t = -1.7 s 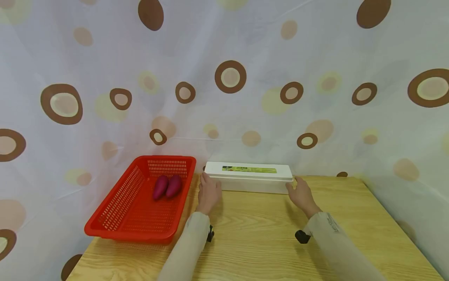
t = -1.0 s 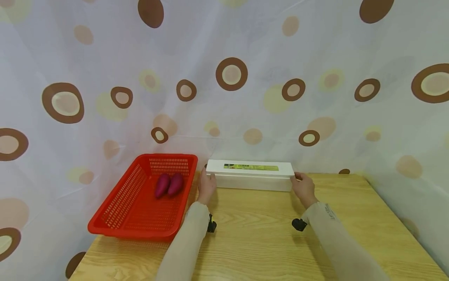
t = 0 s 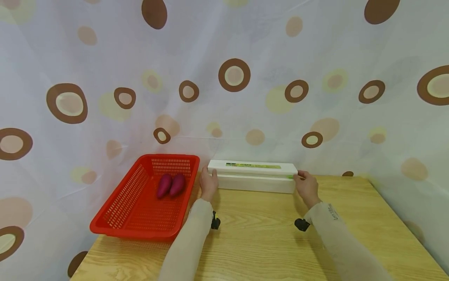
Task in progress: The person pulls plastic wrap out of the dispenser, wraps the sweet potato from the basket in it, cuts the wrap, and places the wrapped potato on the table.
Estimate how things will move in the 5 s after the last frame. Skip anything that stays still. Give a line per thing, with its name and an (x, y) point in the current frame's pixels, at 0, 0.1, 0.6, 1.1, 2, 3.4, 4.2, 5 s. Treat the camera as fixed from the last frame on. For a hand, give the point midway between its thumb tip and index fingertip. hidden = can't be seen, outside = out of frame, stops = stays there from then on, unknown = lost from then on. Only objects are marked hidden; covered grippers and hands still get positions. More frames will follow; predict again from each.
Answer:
left hand: (218, 166) (217, 165) (216, 159) (217, 154) (218, 154) (234, 167) (234, 168) (232, 163)
right hand: (298, 171) (299, 170) (300, 164) (298, 159) (296, 156) (273, 170) (274, 167) (276, 164)

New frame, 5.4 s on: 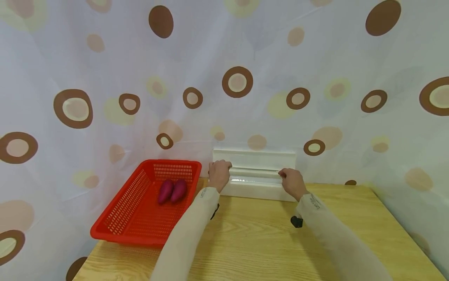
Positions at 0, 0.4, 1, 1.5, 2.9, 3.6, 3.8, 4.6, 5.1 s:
sheet of clear plastic wrap: (255, 176) (256, 176) (254, 175) (254, 173) (254, 167) (254, 164) (255, 164) (256, 161) (256, 159)
left hand: (235, 166) (234, 165) (234, 167) (234, 162) (232, 151) (230, 146) (231, 144) (230, 139) (229, 137)
right hand: (283, 173) (286, 173) (284, 168) (283, 163) (288, 151) (289, 146) (290, 145) (292, 140) (294, 138)

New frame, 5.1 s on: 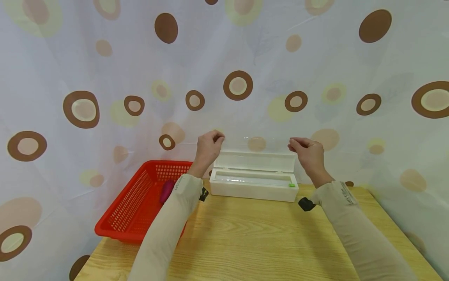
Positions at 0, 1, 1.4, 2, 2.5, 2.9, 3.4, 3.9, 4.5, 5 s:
sheet of clear plastic wrap: (256, 159) (255, 169) (255, 191) (254, 214) (255, 219) stops
left hand: (230, 137) (224, 162) (222, 196) (225, 232) (225, 243) (226, 245) (227, 247) (223, 249) (218, 190) (194, 172)
right hand: (292, 139) (296, 162) (295, 199) (289, 240) (288, 247) stops

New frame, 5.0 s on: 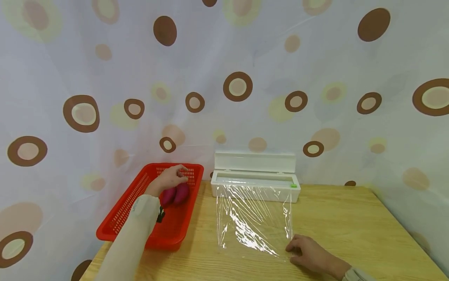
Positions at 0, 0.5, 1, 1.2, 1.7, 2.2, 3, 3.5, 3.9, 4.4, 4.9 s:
purple sweet potato: (181, 194) (181, 192) (182, 191) (182, 191) (181, 191) (179, 188) (201, 177) (234, 200) (251, 220) (258, 240) (261, 242)
left hand: (195, 174) (193, 187) (194, 189) (194, 190) (191, 191) (188, 187) (209, 177) (239, 201) (254, 220) (259, 238) (261, 239)

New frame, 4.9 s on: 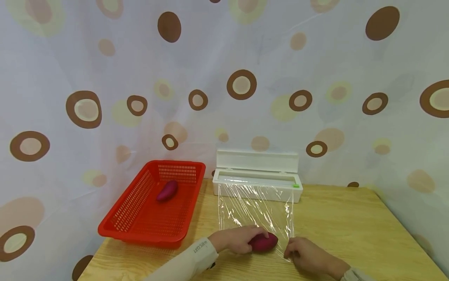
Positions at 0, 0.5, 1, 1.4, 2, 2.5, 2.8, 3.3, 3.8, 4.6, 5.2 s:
sheet of clear plastic wrap: (256, 217) (256, 216) (256, 214) (256, 212) (255, 209) (256, 206) (256, 205) (256, 204) (257, 203) (257, 201) (258, 198)
purple sweet potato: (262, 242) (264, 243) (264, 240) (262, 237) (260, 233) (259, 229) (257, 228) (259, 227) (260, 224) (259, 219) (259, 213)
left hand: (262, 239) (266, 244) (267, 240) (267, 236) (267, 229) (264, 224) (261, 220) (260, 219) (259, 219) (256, 214) (255, 212)
right hand: (291, 252) (287, 254) (282, 241) (282, 233) (272, 228) (266, 225) (266, 221) (266, 216) (267, 213) (266, 216) (269, 207)

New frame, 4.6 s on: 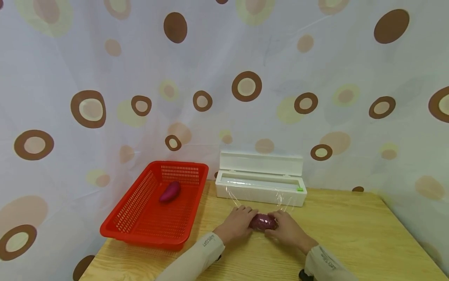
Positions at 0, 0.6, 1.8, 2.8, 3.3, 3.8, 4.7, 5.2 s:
sheet of clear plastic wrap: (260, 204) (261, 201) (261, 197) (262, 198) (264, 200) (268, 199) (278, 198) (281, 200)
purple sweet potato: (262, 222) (262, 216) (262, 208) (261, 209) stops
left hand: (260, 217) (258, 215) (257, 203) (258, 207) (261, 203) (264, 194) (278, 187) (283, 186)
right hand: (269, 219) (272, 210) (275, 203) (277, 204) (298, 199) (297, 193) stops

